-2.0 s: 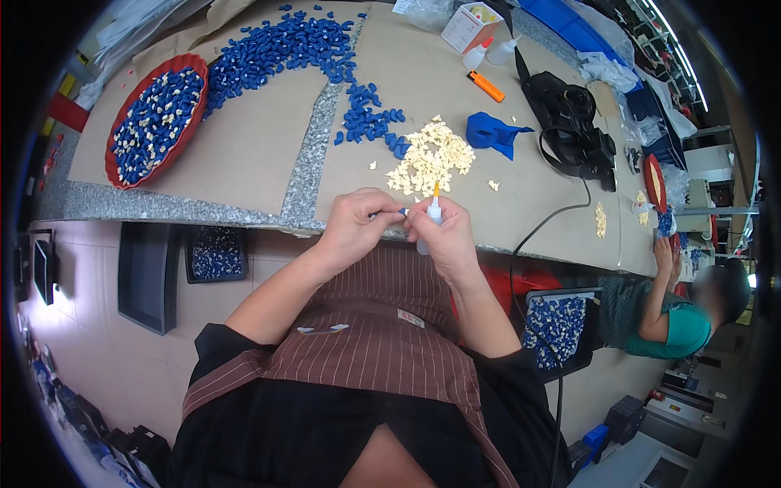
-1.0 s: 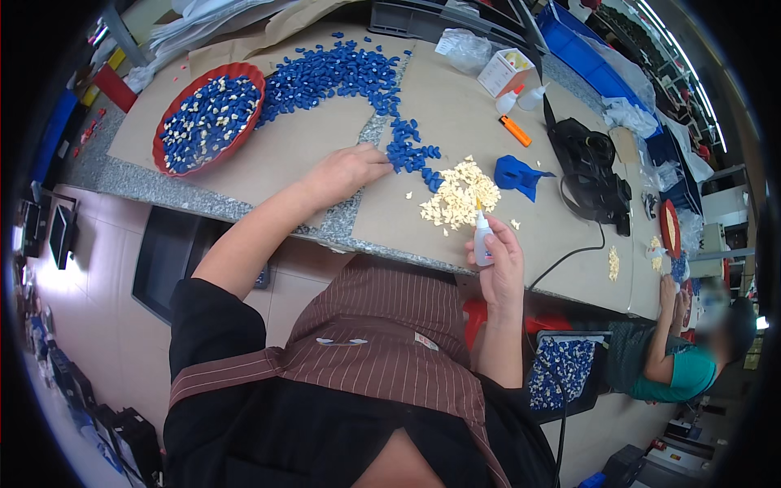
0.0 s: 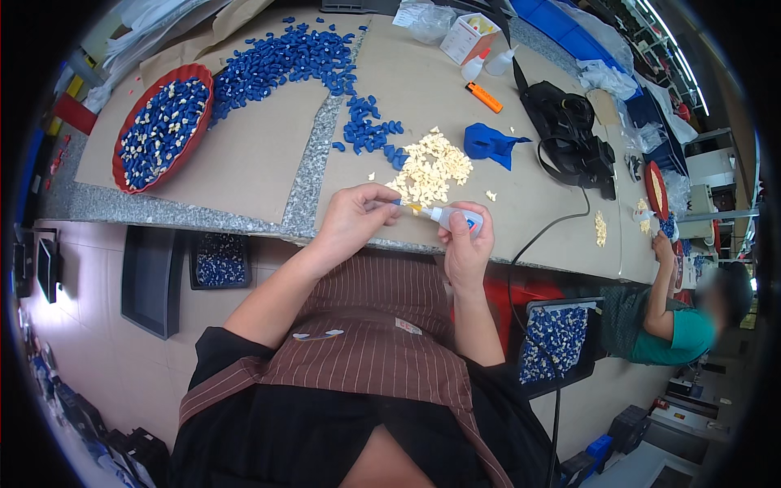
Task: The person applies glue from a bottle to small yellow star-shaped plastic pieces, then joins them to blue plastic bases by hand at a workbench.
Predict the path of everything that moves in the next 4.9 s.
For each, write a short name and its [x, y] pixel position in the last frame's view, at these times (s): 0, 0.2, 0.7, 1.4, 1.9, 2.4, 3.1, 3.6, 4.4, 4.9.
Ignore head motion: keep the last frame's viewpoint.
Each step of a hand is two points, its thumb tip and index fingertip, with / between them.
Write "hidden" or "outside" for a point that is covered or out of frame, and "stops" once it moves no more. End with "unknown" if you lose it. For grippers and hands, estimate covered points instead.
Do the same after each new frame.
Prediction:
white glue bottle with yellow nozzle: [456, 218] [455, 219] [457, 219] [436, 209] [446, 210] [440, 212] [439, 215] [440, 208] [442, 197] [440, 204]
small blue plastic base: [397, 203] [397, 203] [396, 202] [392, 203] [399, 208] [403, 216] [404, 217] [403, 212] stops
left hand: [396, 210]/[399, 199] [396, 211]/[399, 199] [396, 209]/[399, 199] [391, 211]/[395, 202] [396, 217]/[400, 206] [397, 221]/[404, 211] [396, 222]/[405, 215] [395, 218]/[402, 208] stops
right hand: [459, 215]/[460, 206] [457, 216]/[459, 207] [459, 213]/[462, 205] [421, 214]/[433, 210] [424, 212]/[423, 207] [416, 220]/[422, 205] [415, 219]/[415, 199] [415, 214]/[415, 196] [412, 209]/[413, 197] [412, 212]/[415, 211]

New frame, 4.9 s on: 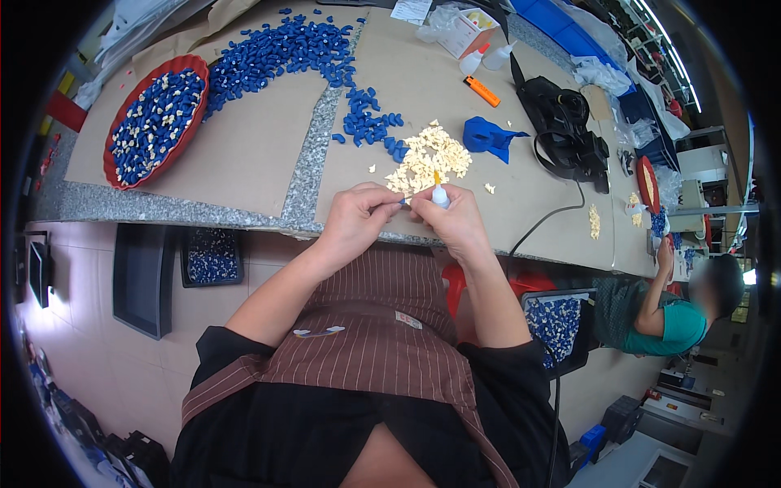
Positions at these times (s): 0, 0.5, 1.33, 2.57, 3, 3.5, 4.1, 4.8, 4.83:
white glue bottle with yellow nozzle: [441, 196] [436, 201] [455, 214] [469, 196] [461, 206] [457, 212] [456, 213] [471, 203] [467, 205]
small blue plastic base: [403, 201] [403, 207] [365, 97] hidden hidden hidden hidden hidden hidden
small blue plastic base: hidden hidden hidden [374, 184] [398, 194] [398, 197] [399, 197] [411, 205] [410, 204]
small yellow star piece: [408, 201] [407, 206] [374, 96] hidden hidden hidden hidden hidden hidden
left hand: [392, 209]/[400, 201] [394, 212]/[403, 205] [369, 104]/[367, 96] [370, 195]/[382, 179] [399, 205]/[401, 194] [398, 204]/[400, 192] [398, 205]/[400, 193] [411, 213]/[413, 202] [410, 212]/[412, 201]
right hand: [412, 204]/[415, 204] [410, 207]/[412, 205] [434, 205]/[434, 201] [473, 198]/[467, 184] [467, 206]/[468, 195] [459, 211]/[461, 201] [457, 211]/[458, 203] [458, 208]/[458, 192] [457, 209]/[453, 195]

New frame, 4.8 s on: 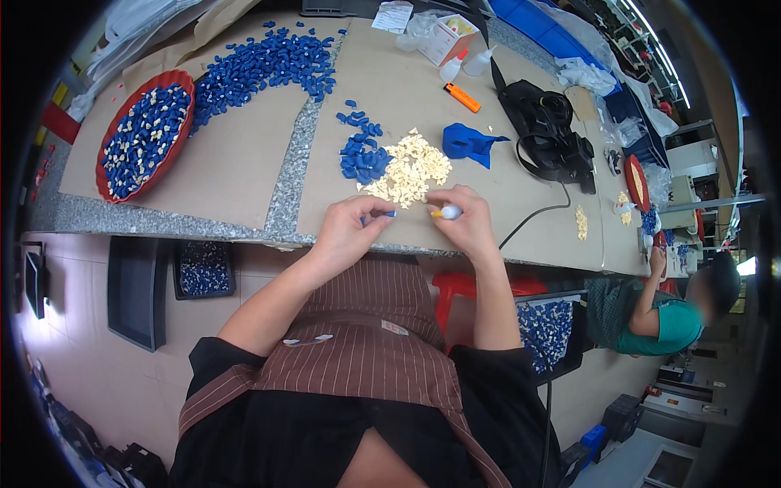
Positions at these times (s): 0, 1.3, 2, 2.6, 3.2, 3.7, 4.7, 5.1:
white glue bottle with yellow nozzle: [449, 212] [428, 229] [430, 226] [429, 228] [440, 217] [439, 207] [432, 213] [432, 213]
small blue plastic base: hidden hidden hidden hidden hidden [364, 176] [370, 200] [370, 201]
left hand: [391, 221]/[393, 211] [386, 226]/[389, 220] [386, 223]/[390, 214] [385, 226]/[393, 216] [365, 190]/[366, 180] [363, 174]/[361, 176] [367, 204]/[373, 197] [367, 206]/[372, 198]
right hand: [439, 217]/[435, 202] [407, 217]/[404, 221] [405, 223]/[406, 222] [405, 224]/[404, 227] [445, 209]/[436, 201] [448, 201]/[444, 188] [432, 213]/[434, 204] [431, 212]/[433, 205]

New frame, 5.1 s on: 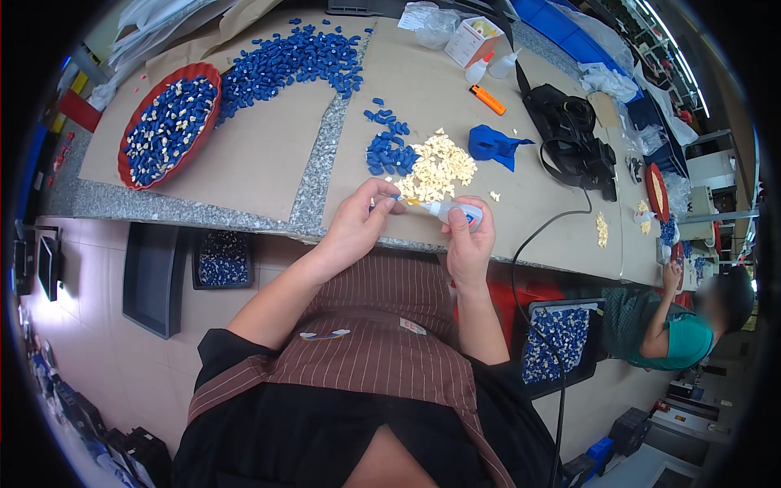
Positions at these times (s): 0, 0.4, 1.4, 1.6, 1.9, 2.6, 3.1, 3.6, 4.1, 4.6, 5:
white glue bottle with yellow nozzle: [456, 212] [454, 214] [446, 202] [450, 202] [448, 222] [441, 222] [442, 219] [444, 223] [457, 216] [457, 204] [448, 213]
small blue plastic base: [395, 198] [395, 198] [396, 203] [400, 206] [405, 208] [406, 216] [405, 214] [387, 191] hidden hidden hidden
small blue plastic base: hidden hidden hidden hidden hidden hidden hidden hidden hidden [386, 178] [391, 196]
left hand: [392, 203]/[397, 195] [392, 203]/[397, 196] [395, 211]/[396, 204] [398, 214]/[400, 208] [402, 217]/[403, 209] [399, 222]/[402, 216] [399, 219]/[398, 214] [382, 203]/[388, 200] [379, 174]/[363, 172] [382, 184]/[386, 170] [390, 206]/[392, 192]
right hand: [456, 212]/[458, 205] [453, 213]/[455, 206] [430, 209]/[441, 207] [437, 205]/[446, 204] [424, 210]/[424, 211] [416, 214]/[416, 216] [418, 217]/[415, 217] [429, 209]/[424, 207] [466, 204]/[453, 197] [456, 205]/[459, 191] [452, 211]/[451, 202]

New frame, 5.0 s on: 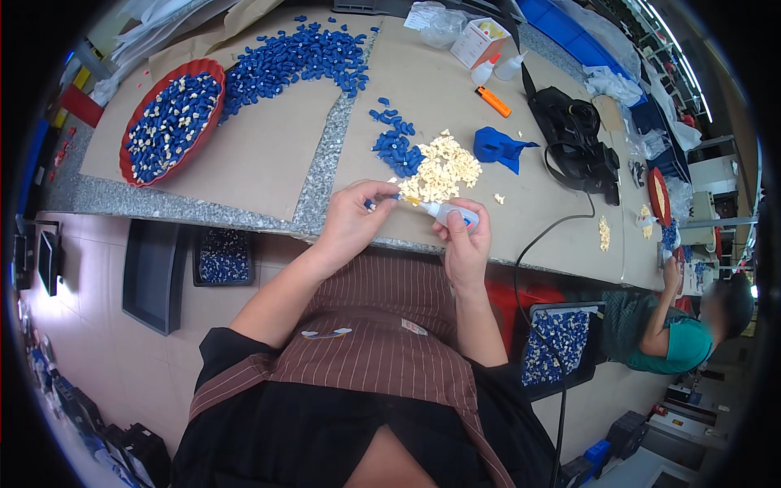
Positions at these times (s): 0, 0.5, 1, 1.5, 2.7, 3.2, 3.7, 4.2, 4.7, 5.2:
white glue bottle with yellow nozzle: [453, 215] [453, 215] [471, 203] [446, 206] [435, 237] [434, 235] [444, 238] [447, 235] [440, 235] [483, 222]
small blue plastic base: [395, 196] [396, 198] [396, 196] [381, 193] [413, 208] [412, 214] [415, 220] [414, 217] [414, 217] hidden
small yellow star piece: hidden hidden hidden [417, 203] [419, 206] [419, 212] [419, 219] [421, 217] [419, 216] hidden
left hand: [394, 207]/[396, 193] [394, 207]/[397, 192] [395, 207]/[397, 194] [388, 203]/[386, 193] [412, 218]/[411, 209] [407, 220]/[411, 212] [407, 227]/[409, 220] [408, 224]/[408, 218] [408, 223]/[410, 218] [362, 141]/[367, 151]
right hand: [457, 213]/[456, 204] [455, 214]/[455, 205] [470, 207]/[472, 200] [431, 207]/[431, 197] [431, 207]/[429, 207] [423, 212]/[421, 216] [426, 220]/[424, 225] [434, 211]/[430, 213] [422, 219]/[422, 220] [470, 221]/[483, 201]

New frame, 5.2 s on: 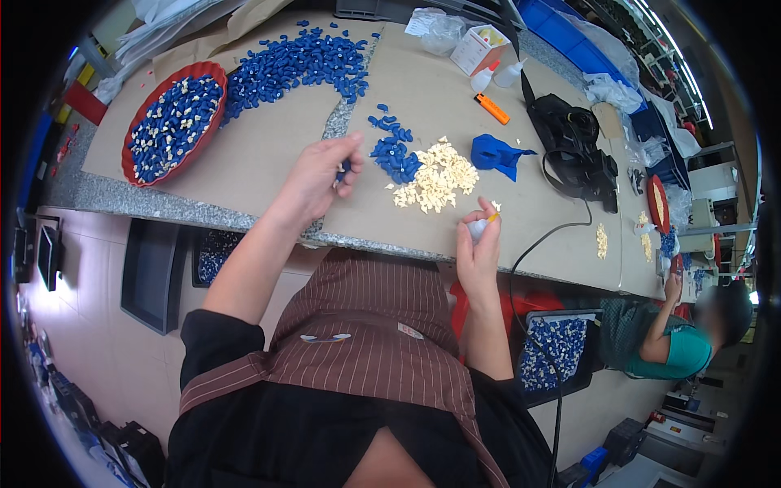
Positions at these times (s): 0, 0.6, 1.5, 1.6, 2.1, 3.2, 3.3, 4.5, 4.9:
white glue bottle with yellow nozzle: [480, 229] [476, 222] [462, 218] [463, 215] [455, 222] [467, 208] [464, 208] [447, 220] [439, 221]
small blue plastic base: hidden hidden [391, 180] [395, 189] [398, 203] [398, 207] stops
left hand: [360, 148]/[365, 157] [390, 168]/[389, 153] [387, 187]/[388, 183] [396, 198]/[401, 192] [397, 211]/[398, 200] [398, 217]/[398, 207] stops
right hand: [467, 227]/[479, 208] [474, 217]/[478, 200] [460, 219]/[465, 204] [454, 217]/[463, 203] [456, 219]/[456, 214] [462, 212]/[473, 196] [456, 212]/[467, 197] [425, 209]/[425, 208] [415, 211]/[415, 211]

